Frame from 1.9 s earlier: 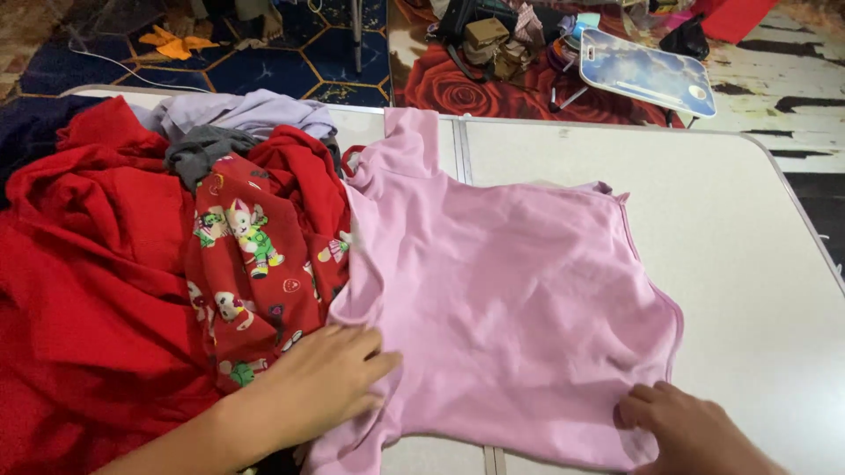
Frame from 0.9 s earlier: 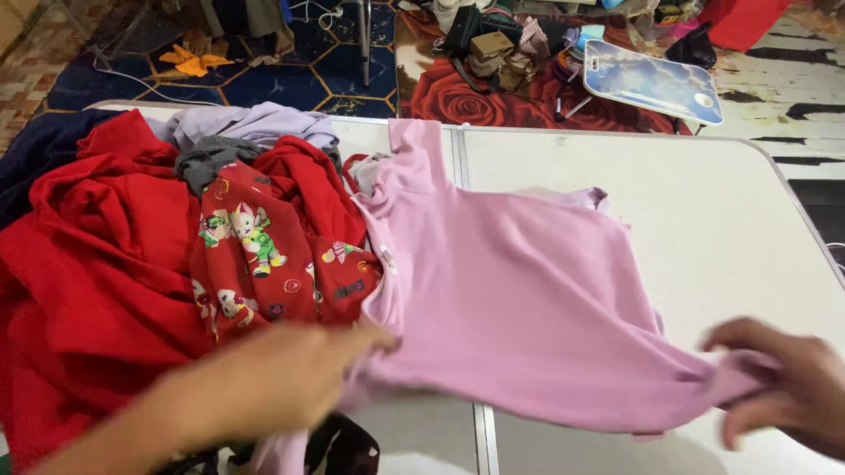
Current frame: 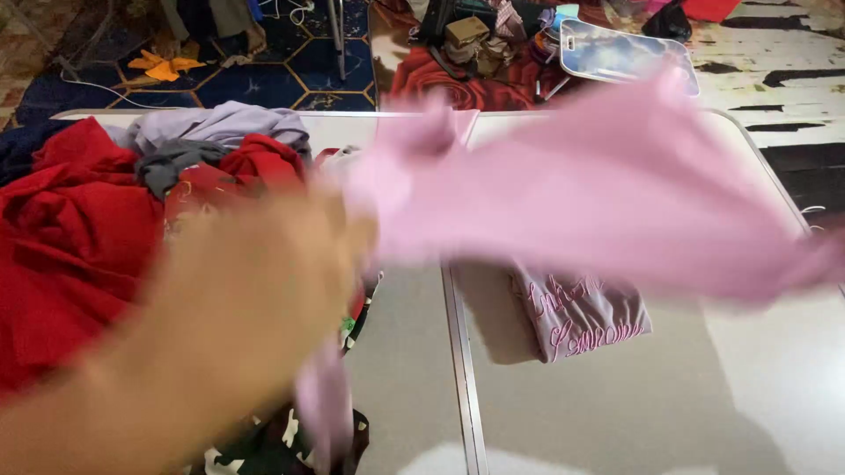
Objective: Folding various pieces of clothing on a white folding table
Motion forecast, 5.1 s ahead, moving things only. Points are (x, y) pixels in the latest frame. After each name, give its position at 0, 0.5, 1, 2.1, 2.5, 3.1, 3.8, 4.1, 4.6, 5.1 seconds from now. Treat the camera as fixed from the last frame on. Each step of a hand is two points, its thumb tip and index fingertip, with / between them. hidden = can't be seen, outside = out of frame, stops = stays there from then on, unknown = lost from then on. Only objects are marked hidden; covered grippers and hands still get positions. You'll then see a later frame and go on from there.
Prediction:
pink long-sleeved shirt: (568, 198) (525, 310) (530, 270) (519, 285) (515, 286) (495, 293) (508, 281) (519, 287) stops
left hand: (330, 287)/(347, 289) (347, 402)/(354, 404) (388, 219)/(372, 204) (398, 347)/(413, 298) (413, 339)/(410, 283) (412, 340)/(407, 287) (410, 343)/(406, 285) (410, 334)/(383, 266) (367, 325)/(381, 321) (379, 348)/(390, 335)

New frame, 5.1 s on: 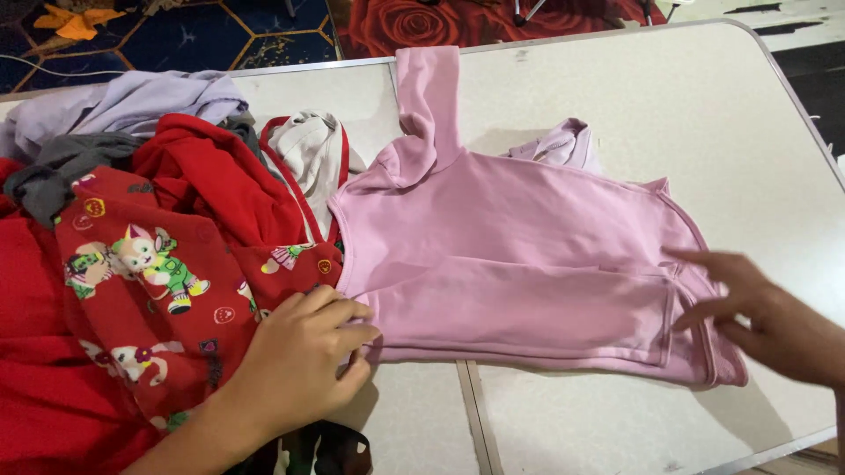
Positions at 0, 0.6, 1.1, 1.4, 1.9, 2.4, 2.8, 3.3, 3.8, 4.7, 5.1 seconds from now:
pink long-sleeved shirt: (522, 270) (519, 267) (525, 285) (518, 272) (526, 282) (526, 299) (517, 294) (520, 288) (524, 290) (515, 302) (518, 298)
left hand: (365, 351)/(376, 335) (410, 270)/(403, 254) (544, 206)/(559, 190) (506, 189)/(457, 160) (326, 150)/(294, 119) (376, 336)/(351, 316) (370, 222)/(336, 224) (355, 211)/(345, 191) (371, 240)/(385, 242) (363, 262)/(371, 245) (367, 273)/(385, 276)
right hand: (713, 319)/(673, 332) (585, 187)/(591, 165) (606, 211)/(603, 204) (629, 219)/(624, 220) (649, 222)/(644, 211) (649, 269)/(649, 260) (621, 266)/(660, 274) (612, 258)/(633, 257) (386, 418)/(353, 400) (669, 397)/(713, 358) unknown

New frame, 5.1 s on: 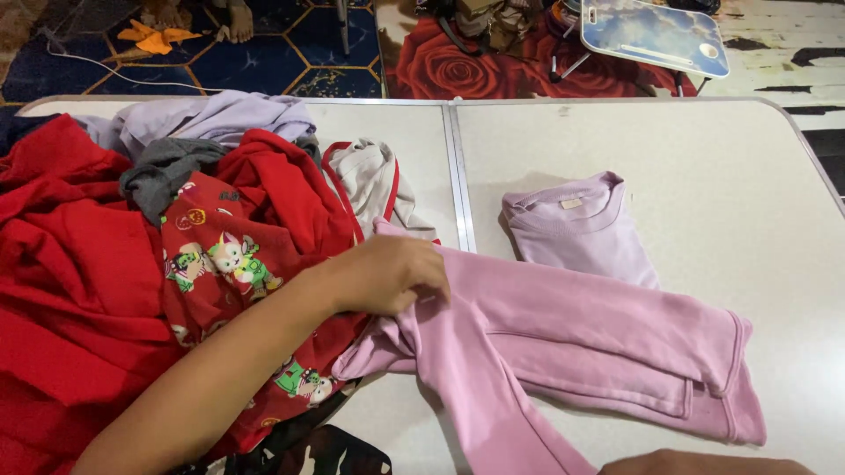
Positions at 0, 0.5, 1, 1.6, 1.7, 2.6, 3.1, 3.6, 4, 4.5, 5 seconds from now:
pink long-sleeved shirt: (554, 336) (548, 327) (550, 332) (547, 333) (556, 334) (586, 342) (491, 326) (480, 323) (487, 322) (487, 321) (512, 293)
left hand: (414, 296)/(431, 301) (447, 320)/(412, 294) (444, 262)/(411, 269) (460, 266)/(474, 263) (487, 347)/(507, 303) (511, 419)/(522, 351) (467, 315)/(465, 304) (443, 280)/(417, 208) (473, 359)/(457, 269) (474, 357)/(462, 267) (490, 333)/(463, 278)

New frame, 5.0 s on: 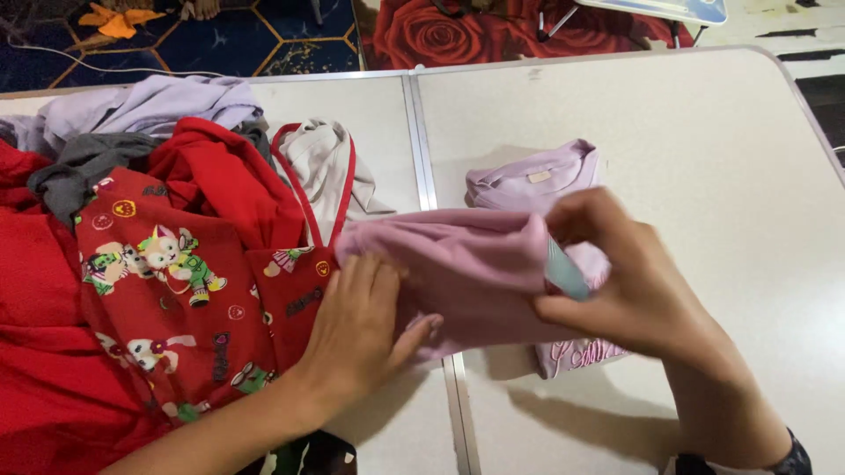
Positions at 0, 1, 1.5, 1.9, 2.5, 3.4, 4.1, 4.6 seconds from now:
pink long-sleeved shirt: (456, 277) (553, 209) (568, 241) (543, 244) (552, 246) (538, 192) stops
lilac shirt with pink lettering: (541, 191) (541, 191) (541, 191) (541, 191) (541, 191) (578, 303) stops
left hand: (439, 319)/(409, 262) (534, 238)/(523, 251) (561, 223)/(543, 252) (531, 168)/(506, 103) (545, 220)/(541, 180) (502, 183)/(476, 140) (524, 188)/(491, 148) (525, 190)/(490, 148)
right hand: (546, 298)/(550, 229) (589, 307)/(571, 241) (574, 285)/(598, 254) (551, 277)/(583, 217) (538, 315)/(561, 191) (526, 285)/(551, 159) (524, 280)/(550, 164) (524, 278)/(549, 164)

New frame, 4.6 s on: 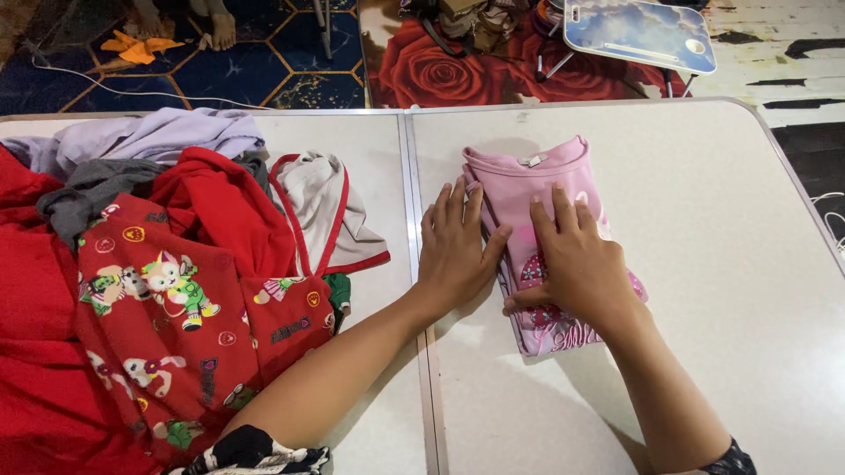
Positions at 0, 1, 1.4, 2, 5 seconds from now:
left hand: (510, 228)/(479, 186) (509, 229)/(479, 188) (509, 230)/(479, 189) (477, 271)/(487, 229) (350, 362)/(372, 351)

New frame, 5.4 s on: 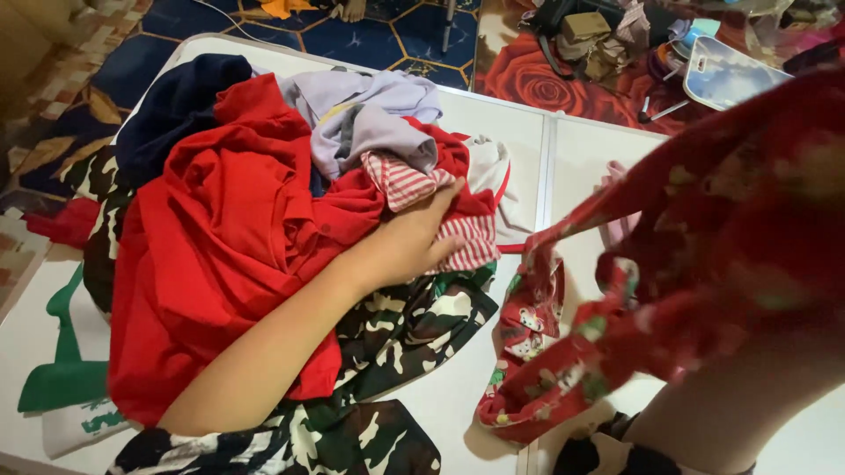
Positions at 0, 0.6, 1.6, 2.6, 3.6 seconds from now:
red cartoon-print pants: (687, 251) (571, 226) (503, 247) (494, 226) (435, 171)
left hand: (463, 241)/(461, 179) (478, 312)/(490, 296) (520, 248)/(538, 234) (508, 130)/(512, 100) (348, 140)/(336, 119)
right hand: (747, 271)/outside (654, 142)/(684, 109) (571, 329)/(532, 208) (600, 160)/(588, 193) (499, 293)/(462, 263)

